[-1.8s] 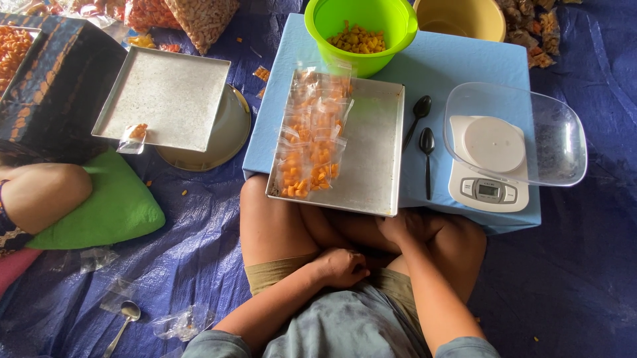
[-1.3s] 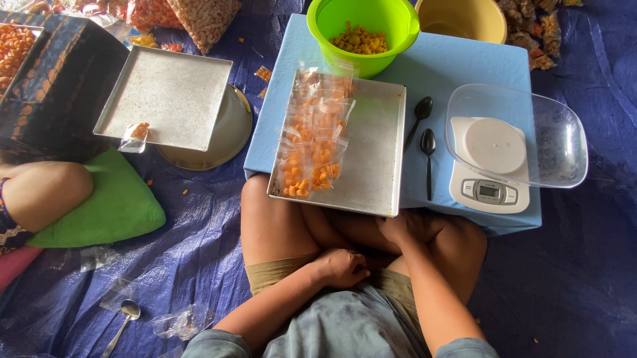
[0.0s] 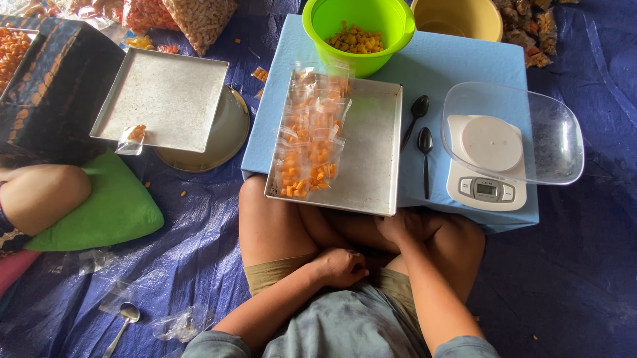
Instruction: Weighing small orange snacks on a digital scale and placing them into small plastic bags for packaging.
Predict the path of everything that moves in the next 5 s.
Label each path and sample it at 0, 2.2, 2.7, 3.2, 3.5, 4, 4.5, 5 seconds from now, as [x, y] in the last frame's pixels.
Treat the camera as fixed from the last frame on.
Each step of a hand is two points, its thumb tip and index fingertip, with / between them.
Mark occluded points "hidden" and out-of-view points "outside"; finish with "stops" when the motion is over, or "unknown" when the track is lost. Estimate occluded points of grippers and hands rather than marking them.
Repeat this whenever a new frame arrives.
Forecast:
small plastic bag of orange snacks: [133, 137] [133, 137] [133, 137] [133, 137] [133, 137] [133, 125] [130, 107] [187, 52]
left hand: [367, 274]/[361, 269] [407, 348]/outside [153, 200]/[196, 208] [173, 192]/[153, 185] [147, 161]/[119, 147] [144, 146]/[121, 138] [129, 107]/[121, 100] [173, 61]/[167, 52]
right hand: [376, 215]/[388, 201] [371, 210]/[386, 198] [368, 212]/[381, 200] [362, 206]/[377, 194] [357, 192]/[371, 182] [372, 183]/[381, 174] [360, 193]/[367, 186] [371, 203]/[376, 198]

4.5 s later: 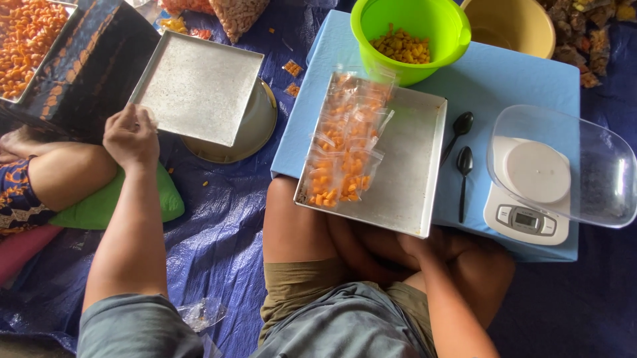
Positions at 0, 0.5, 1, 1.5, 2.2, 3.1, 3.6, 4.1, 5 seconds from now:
small plastic bag of orange snacks: [145, 115] [222, 83] [408, 256] [429, 279] [521, 128] [529, 120] stops
left hand: [143, 111]/[135, 103] [199, 81]/[194, 73] [381, 232]/[391, 219] [428, 267]/[442, 258] [358, 279]/[366, 270] [376, 281]/[374, 274] [370, 281]/[366, 276] stops
right hand: [377, 209]/[384, 201] [388, 220]/[393, 214] [406, 281]/[404, 285] [420, 261]/[424, 251] [548, 118]/[545, 116] [405, 260]/[401, 257] [365, 250]/[369, 250] [364, 246]/[365, 244] [366, 244]/[366, 240]

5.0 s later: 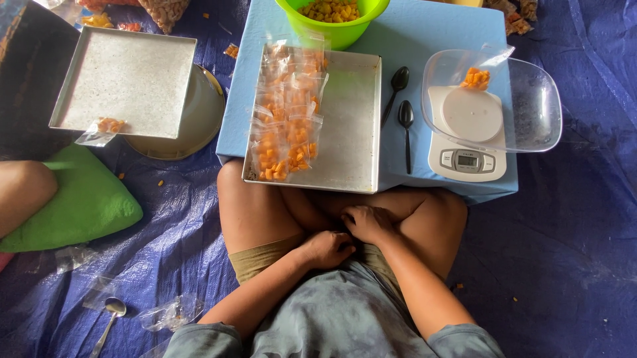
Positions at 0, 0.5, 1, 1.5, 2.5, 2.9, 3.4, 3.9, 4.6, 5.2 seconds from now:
small plastic bag of orange snacks: [480, 74] [480, 74] [480, 74] [480, 74] [480, 74] [480, 74] [478, 67] [479, 33] outside outside
right hand: [344, 216]/[344, 214] [344, 215]/[344, 214] [345, 215]/[344, 214] [345, 215]/[345, 214] [347, 215]/[347, 215] [376, 219]/[373, 221] [471, 78]/[509, 63] [464, 48]/[468, 41] [365, 2]/outside [358, 6]/outside

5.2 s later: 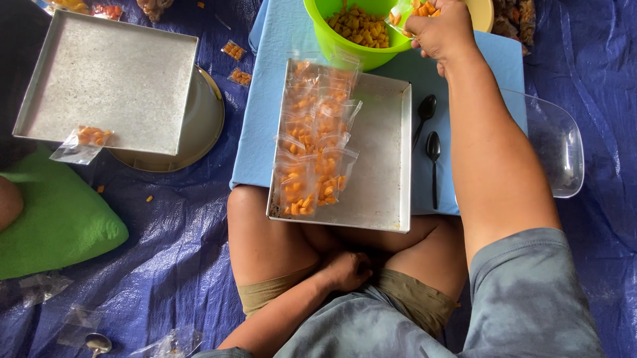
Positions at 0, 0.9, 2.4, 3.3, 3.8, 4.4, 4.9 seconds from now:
small plastic bag of orange snacks: [416, 13] [418, 19] [424, 18] [523, 54] [533, 112] [532, 121] [532, 121]
left hand: [367, 274]/[368, 267] [368, 276]/[368, 268] [369, 276]/[369, 268] [368, 271]/[365, 264] [368, 277]/[370, 272] [264, 291]/[264, 284] [242, 275]/[244, 268]
right hand: [412, 28]/[412, 10] [427, 3]/[419, 4] [423, 7]/[434, 11] [529, 37]/[526, 34] [537, 103]/[540, 98] [547, 107]/[569, 92] [513, 245]/[517, 244]

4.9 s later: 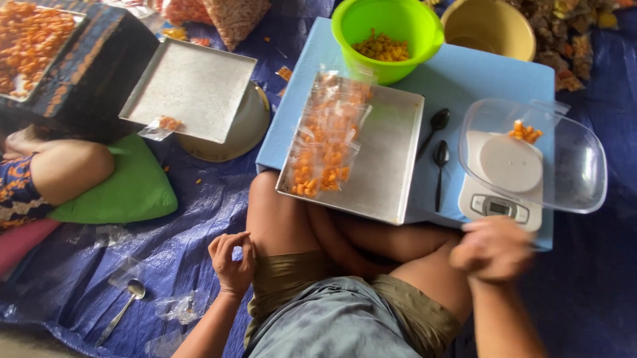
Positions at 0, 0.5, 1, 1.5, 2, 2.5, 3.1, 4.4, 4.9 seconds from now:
left hand: [247, 241]/[248, 234] [253, 220]/[255, 215] [242, 189]/[243, 185] [248, 190]/[249, 186] [248, 189]/[250, 186] [248, 189]/[250, 186] [248, 188]/[249, 184] [259, 188]/[261, 184] [258, 188]/[260, 184]
right hand: [481, 230]/[486, 229] [368, 255]/[365, 250] [359, 246]/[362, 248] stops

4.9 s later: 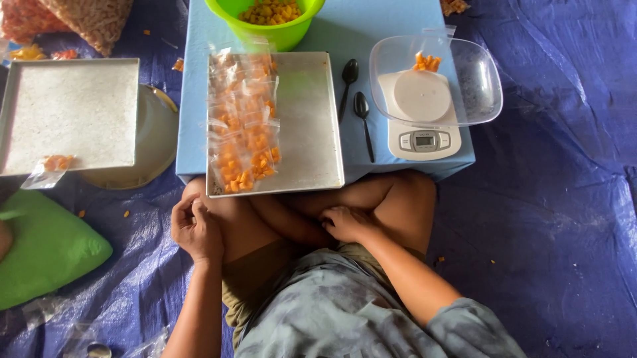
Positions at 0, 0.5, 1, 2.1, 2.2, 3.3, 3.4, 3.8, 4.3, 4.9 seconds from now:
small plastic bag of orange snacks: [429, 58] [429, 58] [424, 60] [272, 168] [273, 169] [273, 169] [273, 169] [273, 169] [273, 169] hidden
small plastic bag of orange snacks: [52, 167] [52, 167] [52, 167] [52, 167] [52, 167] [52, 167] [52, 167] [52, 167] [39, 148] [299, 153]
left hand: [196, 201]/[197, 196] [199, 200]/[200, 196] [196, 199]/[196, 196] [197, 195]/[197, 191] [197, 195]/[197, 191] [153, 215]/[135, 212] [131, 203]/[115, 201] [99, 176]/[56, 164] [51, 148]/[45, 147] [296, 158]/[255, 96]
right hand: [323, 223]/[324, 222] [430, 62]/[424, 54] [443, 38]/[442, 39] [265, 144]/[269, 136] [273, 145]/[280, 130] [300, 237]/[306, 244] [302, 236]/[308, 243] [310, 236]/[314, 241] [312, 236]/[319, 243] [341, 182]/[348, 149]

